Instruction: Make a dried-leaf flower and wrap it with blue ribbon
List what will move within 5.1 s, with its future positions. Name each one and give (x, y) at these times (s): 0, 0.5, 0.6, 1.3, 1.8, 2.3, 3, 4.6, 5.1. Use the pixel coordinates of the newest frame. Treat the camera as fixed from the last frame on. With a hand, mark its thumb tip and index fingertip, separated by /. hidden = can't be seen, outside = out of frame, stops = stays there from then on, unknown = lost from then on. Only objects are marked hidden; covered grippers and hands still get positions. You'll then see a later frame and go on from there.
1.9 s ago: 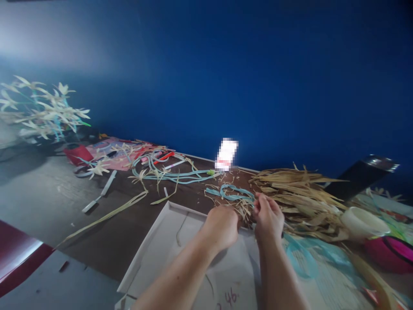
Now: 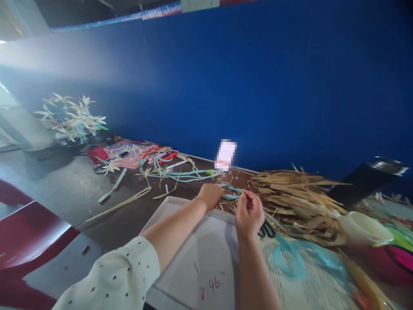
light blue ribbon: (232, 190) (232, 190) (232, 190) (229, 190) (231, 191) (237, 191) (264, 175) (314, 111) (287, 123)
left hand: (216, 199)/(218, 196) (218, 198)/(220, 195) (219, 197)/(221, 195) (220, 184)/(220, 188) (219, 194)/(220, 187) (223, 184)/(224, 184) (259, 156)/(258, 158) outside (251, 12)/(252, 26)
right hand: (245, 194)/(244, 191) (242, 194)/(242, 191) (242, 194)/(242, 191) (239, 194)/(238, 192) (245, 194)/(245, 190) (258, 195)/(259, 194) (264, 198)/(266, 195) (235, 197)/(234, 191) (236, 197)/(235, 191)

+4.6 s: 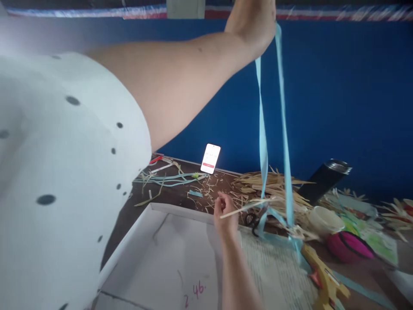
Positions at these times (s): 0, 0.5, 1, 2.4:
light blue ribbon: (283, 121) (262, 130) (244, 147) (239, 150)
left hand: (264, 22)/(265, 10) (229, 33)/(230, 44) (208, 85)/(212, 83) (196, 89)/(196, 89)
right hand: (219, 199)/(219, 193) (220, 199)/(219, 193) (219, 200)/(216, 195) (260, 253)/(265, 249)

